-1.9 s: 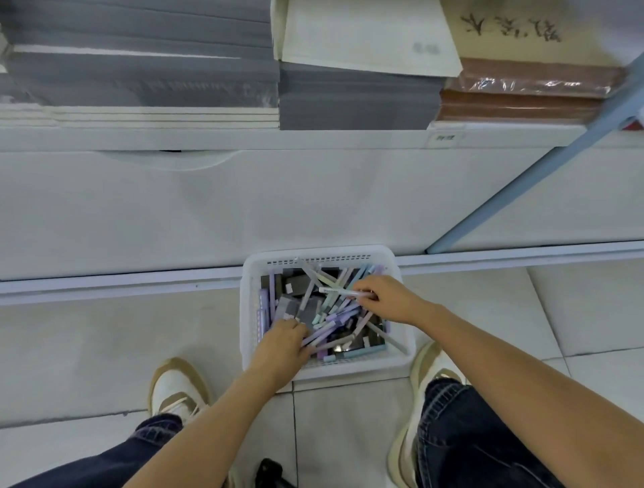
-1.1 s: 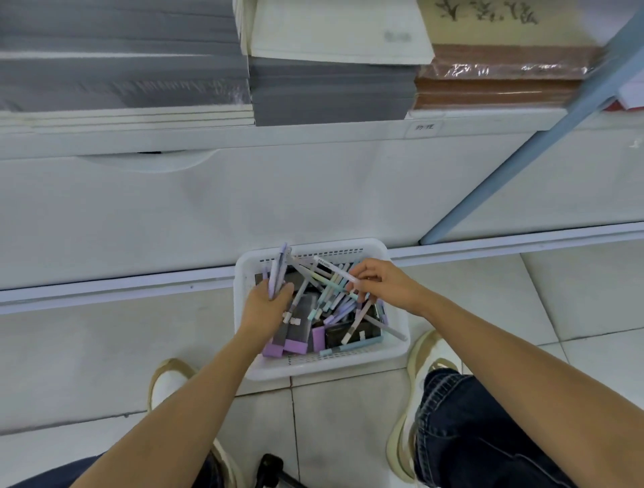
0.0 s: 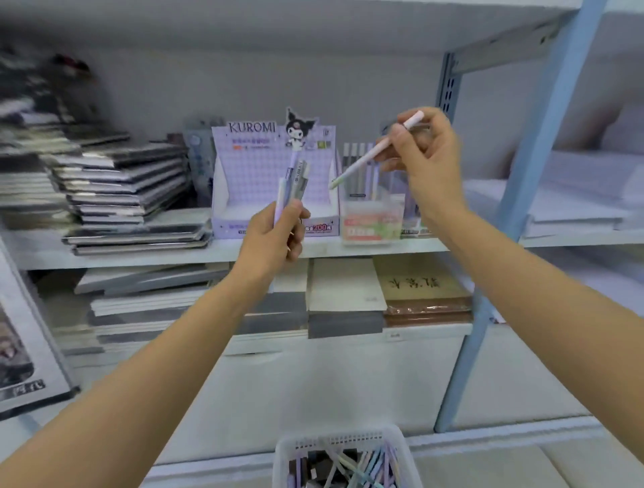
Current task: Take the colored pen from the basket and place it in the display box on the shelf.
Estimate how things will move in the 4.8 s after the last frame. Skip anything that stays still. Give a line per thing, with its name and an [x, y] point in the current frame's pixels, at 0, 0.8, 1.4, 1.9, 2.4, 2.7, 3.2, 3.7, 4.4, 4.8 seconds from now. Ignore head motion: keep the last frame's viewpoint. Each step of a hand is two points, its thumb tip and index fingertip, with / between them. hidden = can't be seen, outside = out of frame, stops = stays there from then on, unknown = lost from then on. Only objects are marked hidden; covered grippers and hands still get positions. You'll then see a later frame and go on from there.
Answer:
pink and green pen: [375, 151] [357, 162] [350, 164] stops
gray pen with white cap: [301, 188] [318, 165] [321, 168] [328, 166] [367, 132] [373, 157] [360, 166] [355, 171] [359, 165] [359, 165]
gray pen: hidden [305, 163] [309, 162] [315, 158] [309, 156] [318, 151] [320, 158] [324, 158] [337, 145] [344, 175]
purple pen: [291, 181] [300, 156] [304, 157] [310, 153] [305, 146] [312, 146] [313, 151] [318, 150] [279, 142] [298, 123]
lavender pen with blue cap: [280, 204] [292, 172] [295, 174] [300, 169] [293, 165] [303, 164] [302, 168] [304, 169] [269, 158] [284, 142]
left hand: [296, 200]/[307, 218] [308, 170]/[320, 183] [310, 172]/[323, 184] [316, 167]/[330, 182] [309, 164]/[323, 175] [315, 163]/[329, 178] [315, 169]/[329, 181] [319, 168]/[332, 182] [307, 154]/[308, 164] [324, 142]/[326, 152]
right hand: [395, 130]/[399, 129] [361, 149]/[362, 148] [350, 146]/[355, 137] [355, 134]/[353, 120] [394, 100]/[389, 98] [392, 127]/[384, 127] [367, 139]/[362, 141] [358, 140]/[359, 142] [376, 135]/[376, 133] [355, 147]/[345, 155]

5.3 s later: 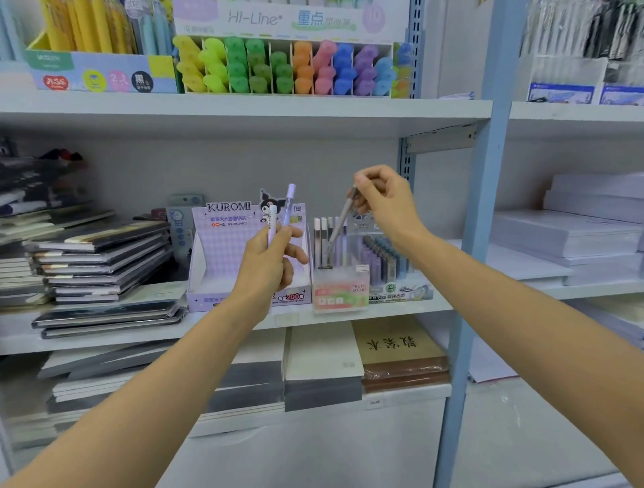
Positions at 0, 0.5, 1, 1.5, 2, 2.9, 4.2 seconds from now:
gray pen: [340, 222] [339, 239] [331, 242] stops
purple pen: [287, 213] [309, 226] [308, 227] [314, 223] [358, 217] [339, 244] hidden
lavender pen with blue cap: [272, 229] [292, 241] [291, 242] [297, 238] [292, 244] [298, 246] [333, 247]
left hand: [286, 228]/[298, 234] [303, 239]/[314, 248] [303, 240]/[315, 249] [308, 233]/[320, 242] [296, 240]/[308, 246] [307, 245]/[320, 253] [334, 230]/[343, 221]
right hand: [359, 178]/[356, 184] [345, 214]/[343, 215] [333, 217]/[333, 217] [321, 208]/[313, 205] [373, 189]/[369, 194] [343, 223]/[341, 218] [338, 209]/[327, 201]

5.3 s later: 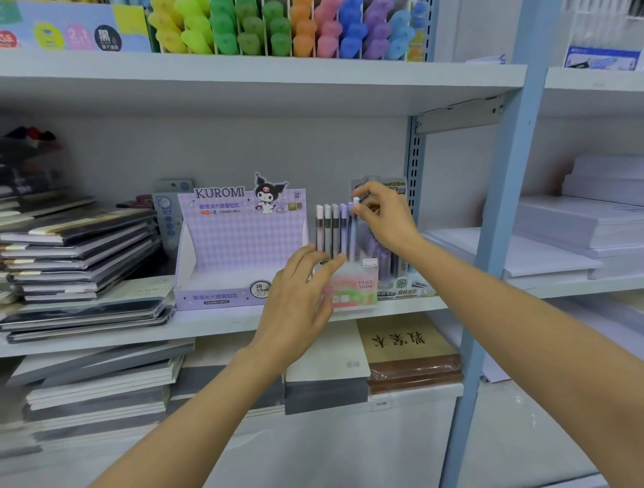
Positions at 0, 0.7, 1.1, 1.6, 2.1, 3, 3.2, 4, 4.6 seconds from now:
left hand: [325, 291]/[338, 255] [302, 323]/[313, 292] outside outside outside outside outside outside outside
right hand: [355, 204]/[355, 198] [340, 257]/[331, 262] outside outside outside outside outside outside outside

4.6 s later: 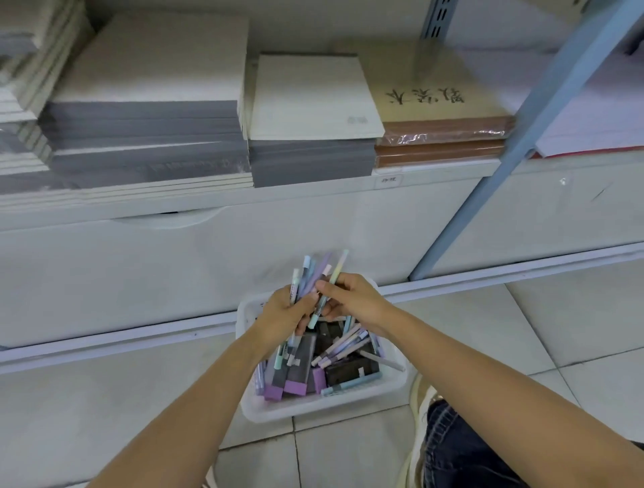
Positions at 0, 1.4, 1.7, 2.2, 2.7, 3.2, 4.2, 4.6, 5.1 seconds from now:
mint and yellow pen: [329, 288] hidden hidden outside hidden hidden hidden hidden hidden
pale pink pen: [322, 279] hidden hidden outside hidden hidden outside hidden hidden
mint and yellow pen: [288, 317] outside outside outside outside outside outside outside outside

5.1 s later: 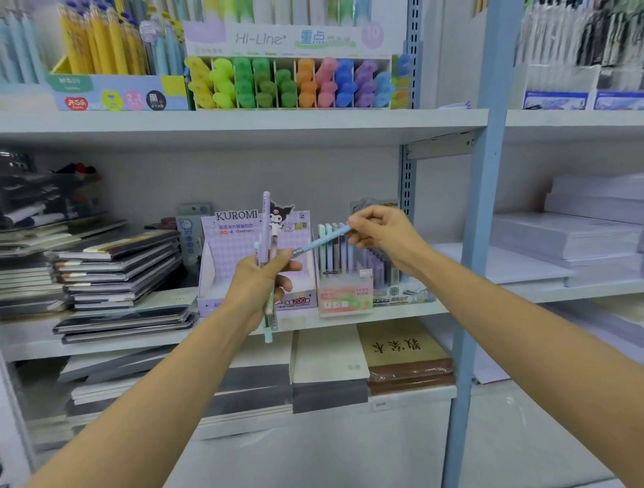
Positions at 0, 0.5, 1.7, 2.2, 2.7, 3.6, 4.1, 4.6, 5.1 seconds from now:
light blue pen: [324, 239] [317, 246] [339, 242] stops
purple pen: [266, 229] [257, 214] [282, 227] [291, 235] [298, 239] [313, 250] [344, 225] [349, 243] [344, 249]
pale pink pen: [274, 244] [273, 229] [300, 246] [306, 255] [309, 259] [278, 230] [304, 231] [309, 238] [313, 242]
mint and yellow pen: [264, 293] [273, 277] [277, 295] [277, 303] [274, 308] [275, 274] [289, 272] [285, 283] [285, 286]
left hand: [289, 250]/[295, 256] [294, 232]/[291, 236] [299, 243]/[310, 266] [305, 254]/[313, 275] [309, 259]/[315, 282] [300, 234]/[297, 240] [304, 238]/[315, 247] [307, 245]/[319, 251] [315, 248]/[316, 254]
right hand: [350, 224]/[347, 224] [339, 266]/[333, 262] [351, 221]/[350, 223] [340, 224]/[341, 215] [330, 202]/[324, 201] [326, 263]/[323, 262] [360, 192]/[358, 196] [356, 220]/[355, 223] [344, 230]/[345, 226]

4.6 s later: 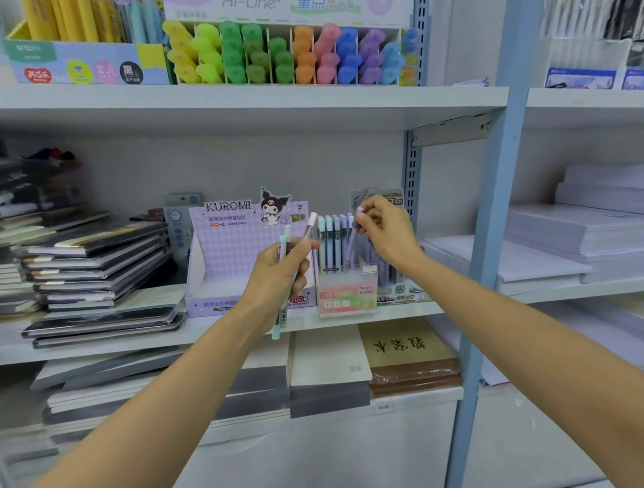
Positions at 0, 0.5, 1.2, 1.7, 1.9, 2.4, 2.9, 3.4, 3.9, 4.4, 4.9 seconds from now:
purple pen: [352, 237] [345, 243] [346, 249] stops
pale pink pen: [308, 232] [312, 237] [339, 218] [369, 230] [360, 241] [354, 242] [353, 256] stops
gray pen with white cap: hidden hidden hidden [299, 238] [294, 240] [299, 246] [306, 263] [340, 208] [336, 238] [325, 242] [327, 249]
mint and yellow pen: [281, 282] [281, 285] [290, 278] [286, 283] [281, 287] [293, 287] [296, 290] [277, 283] [280, 275] [279, 262] [296, 262]
left hand: [305, 239]/[318, 246] [314, 243]/[315, 249] [304, 242]/[316, 242] [305, 233]/[322, 242] [302, 249]/[312, 252] [306, 254]/[323, 262] [315, 252]/[333, 261] [294, 240]/[306, 250] [289, 249]/[303, 259] [282, 258]/[297, 253] [294, 269]/[304, 269]
right hand: [359, 212]/[358, 215] [345, 222]/[346, 218] [363, 188]/[355, 191] [380, 198]/[374, 201] [367, 212]/[362, 212] [357, 215]/[357, 212] [343, 204]/[338, 202] [370, 168]/[366, 173] [347, 212]/[343, 214] [327, 218]/[329, 212] [321, 211]/[314, 207]

